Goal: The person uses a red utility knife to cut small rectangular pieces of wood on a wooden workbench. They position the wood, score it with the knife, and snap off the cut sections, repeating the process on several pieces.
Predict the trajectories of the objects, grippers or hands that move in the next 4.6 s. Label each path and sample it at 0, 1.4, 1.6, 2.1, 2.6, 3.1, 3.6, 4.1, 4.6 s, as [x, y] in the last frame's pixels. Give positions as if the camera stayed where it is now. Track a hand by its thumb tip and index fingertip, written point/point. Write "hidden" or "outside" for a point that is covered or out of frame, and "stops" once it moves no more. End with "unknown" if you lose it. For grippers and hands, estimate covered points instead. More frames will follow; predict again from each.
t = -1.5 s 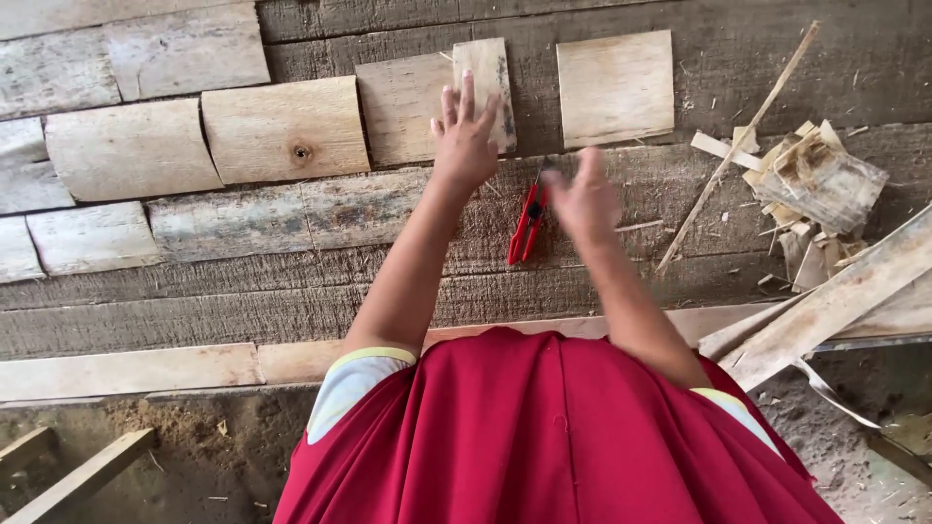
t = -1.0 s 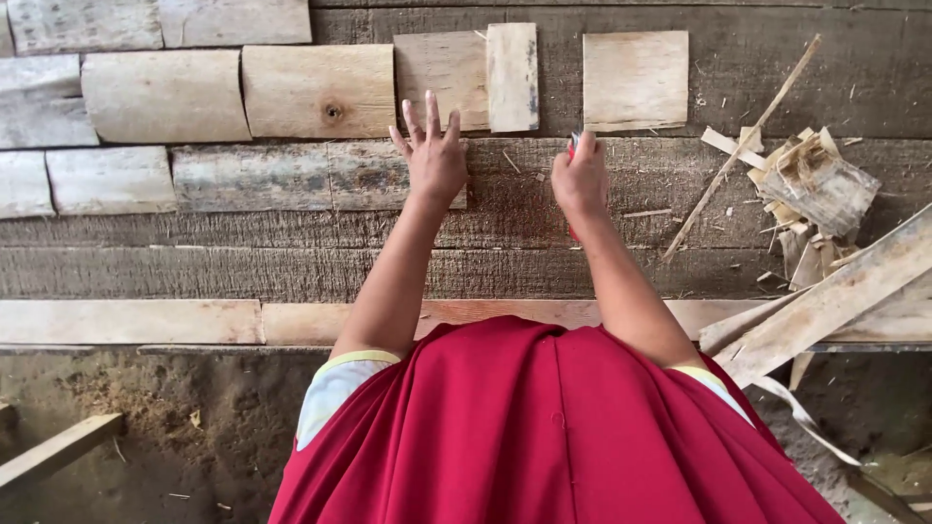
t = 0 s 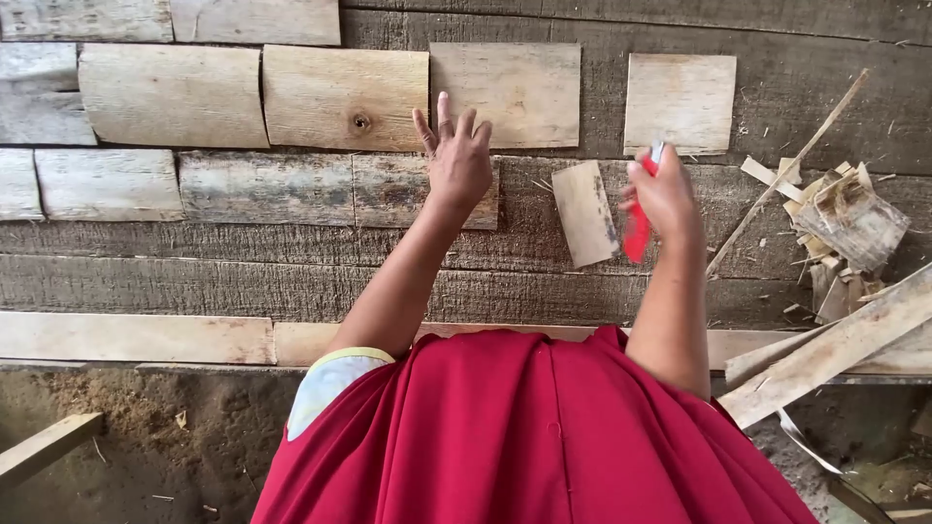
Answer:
red utility knife: [641, 207] [587, 122] [587, 122] [587, 122] [587, 123] [591, 131] stops
left hand: [471, 156]/[488, 130] [481, 95]/[485, 51] [467, 102]/[507, 43] [539, 118]/[521, 49] stops
right hand: [632, 167]/[635, 164] [560, 140]/[587, 129] [564, 138]/[588, 128] [562, 142]/[587, 130] [562, 140]/[585, 129] stops

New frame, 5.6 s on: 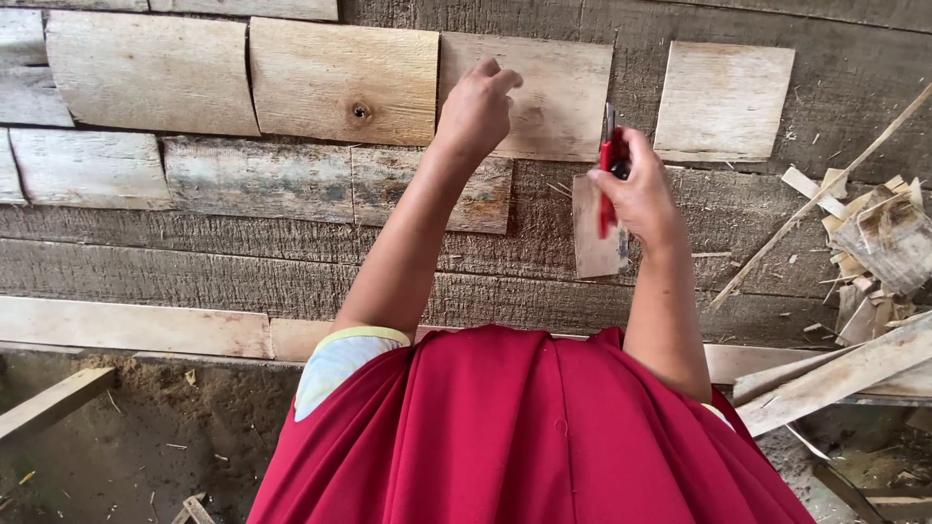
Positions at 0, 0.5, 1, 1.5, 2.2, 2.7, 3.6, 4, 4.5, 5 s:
red utility knife: [606, 172] [574, 169] [518, 159] [515, 157] [541, 157] [557, 159] [574, 161] [591, 161] [607, 165] [613, 165]
left hand: [503, 99]/[516, 84] [495, 104]/[509, 109] [489, 105]/[507, 107] [486, 116]/[508, 104] [488, 117]/[514, 100] [489, 118]/[513, 103] [488, 120]/[518, 94] [481, 121]/[519, 94] stops
right hand: [592, 172]/[605, 148] [559, 180]/[564, 147] [505, 167]/[482, 146] [507, 164]/[474, 144] [517, 163]/[501, 148] [545, 164]/[518, 143] [568, 166]/[548, 153] [592, 173]/[556, 150] [603, 170]/[572, 150] [603, 167]/[578, 150]

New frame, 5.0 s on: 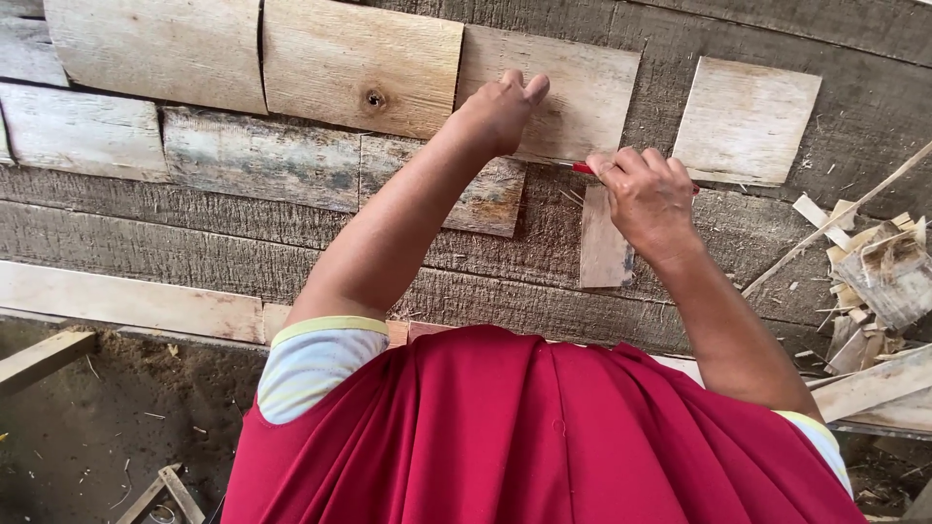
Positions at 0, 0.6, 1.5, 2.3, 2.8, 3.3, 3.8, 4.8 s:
red utility knife: [626, 176] [637, 178] [696, 193] [605, 181] [607, 185] [605, 180] [604, 175] [558, 163]
left hand: [490, 119]/[536, 94] [490, 121]/[535, 95] [488, 118]/[538, 88] [488, 119]/[529, 96] [487, 120]/[528, 102] [489, 120]/[531, 94] [493, 119]/[529, 93] [496, 143]/[526, 104]
right hand: [616, 178]/[592, 158] [629, 179]/[601, 156] [681, 213]/[686, 175] [579, 197]/[582, 162] [585, 200]/[585, 164] [575, 196]/[576, 161] [579, 191]/[571, 162] [547, 179]/[557, 158]

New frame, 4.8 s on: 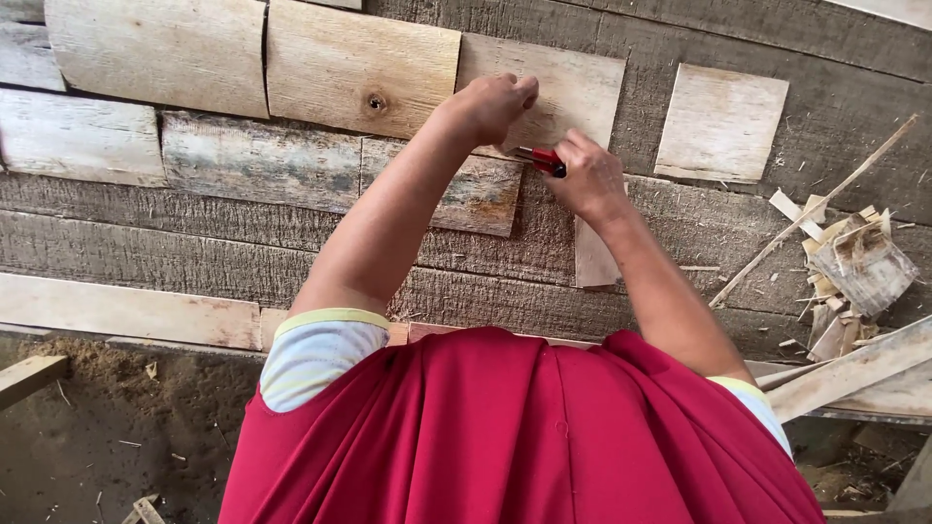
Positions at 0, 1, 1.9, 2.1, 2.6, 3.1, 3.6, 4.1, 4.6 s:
red utility knife: [556, 162] [546, 155] [533, 177] [511, 194] [562, 256] [615, 140] [628, 144] [750, 158] [773, 177]
thin curved wood sliver: hidden hidden [499, 158] [493, 169] [559, 300] stops
left hand: [497, 144]/[525, 106] [497, 138]/[526, 106] [497, 155]/[528, 97] [496, 155]/[530, 92] [481, 126]/[532, 98] [507, 142]/[527, 109] [542, 142]/[539, 96] [590, 172]/[601, 133] [595, 193]/[605, 162]
right hand: [546, 177]/[556, 157] [543, 173]/[550, 158] [527, 182]/[542, 182] [497, 205]/[516, 186] [565, 280]/[548, 266] [589, 150]/[619, 131] [603, 151]/[629, 148] [712, 157]/[776, 146] [747, 164]/[777, 164]

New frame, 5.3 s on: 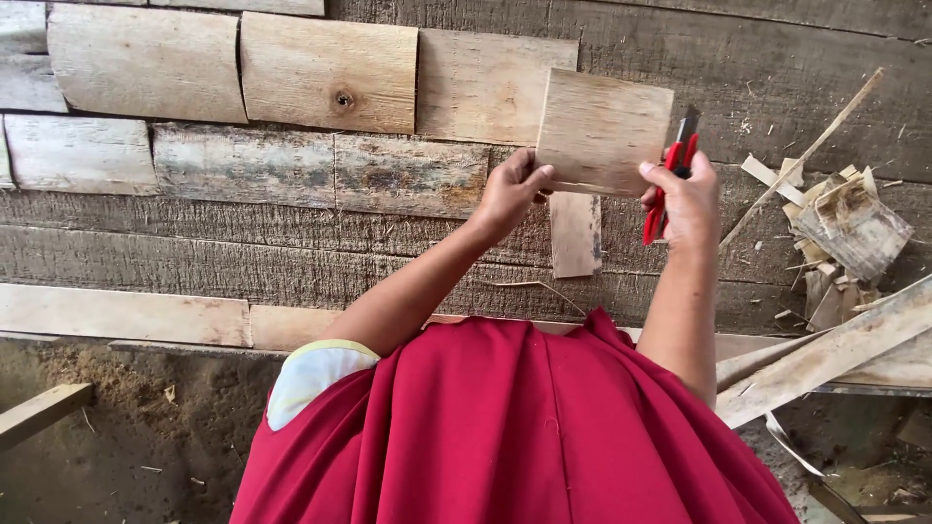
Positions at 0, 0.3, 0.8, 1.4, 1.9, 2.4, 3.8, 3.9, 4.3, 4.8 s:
red utility knife: [671, 175] [693, 187] [613, 235] [651, 251] [663, 302] [743, 309] [646, 284] [643, 279] [643, 270] [609, 150]
narrow wood veneer piece with a dark stain: [575, 233] [575, 233] [577, 222] [616, 219] [684, 199] stops
square pale wood veneer piece: [603, 134] [618, 137] [762, 152] stops
thin curved wood sliver: [539, 284] [539, 284] [539, 284] [552, 289] [612, 230] [580, 240] stops
left hand: [549, 168]/[545, 161] [544, 178]/[533, 155] [553, 270]/[548, 246] [522, 281]/[533, 274] [587, 277]/[590, 253] [618, 320]/[621, 301] [574, 322]/[567, 303] [570, 319]/[562, 298] [558, 297]/[557, 259] [517, 223]/[488, 179]
right hand: [645, 165]/[667, 156] [663, 181]/[685, 173] [583, 248]/[622, 234] [627, 261]/[638, 253] [648, 304]/[664, 289] [725, 311]/[746, 312] [640, 300]/[648, 284] [632, 299]/[643, 284] [618, 282]/[630, 276] [577, 169]/[587, 157]

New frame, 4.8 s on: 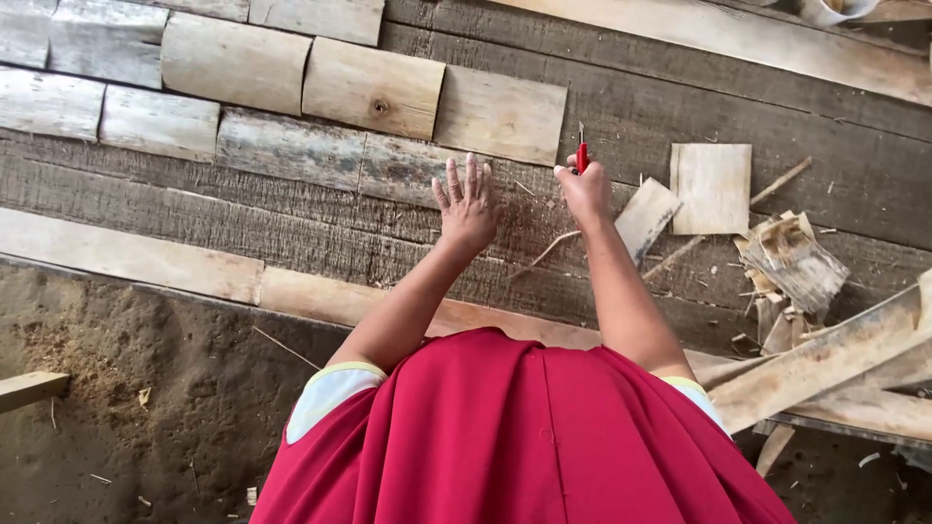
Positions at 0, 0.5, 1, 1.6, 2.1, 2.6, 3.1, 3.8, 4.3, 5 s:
red utility knife: [582, 160] [579, 141] [574, 145] [570, 143] [587, 140] [621, 63] [613, 64] [600, 134] [582, 132] [580, 132]
wide tan rectangular wood veneer sheet: [501, 115] [501, 115] [501, 112] [500, 116] [512, 112] [558, 29] [551, 32] [524, 95] [504, 110] [502, 111]
left hand: [504, 209]/[484, 170] [494, 171]/[484, 145] [496, 174]/[486, 144] [496, 176]/[485, 144] [495, 173]/[483, 141] [496, 175]/[481, 140] [495, 176]/[482, 140] [489, 163]/[478, 119] [505, 163]/[490, 131] [502, 167]/[489, 133]
right hand: [556, 172]/[566, 166] [551, 143]/[562, 144] [552, 131]/[560, 138] [546, 133]/[558, 135] [560, 133]/[571, 130] [600, 54]/[618, 43] [594, 52]/[609, 42] [574, 124]/[586, 122] [555, 127]/[566, 124] [555, 129]/[565, 124]

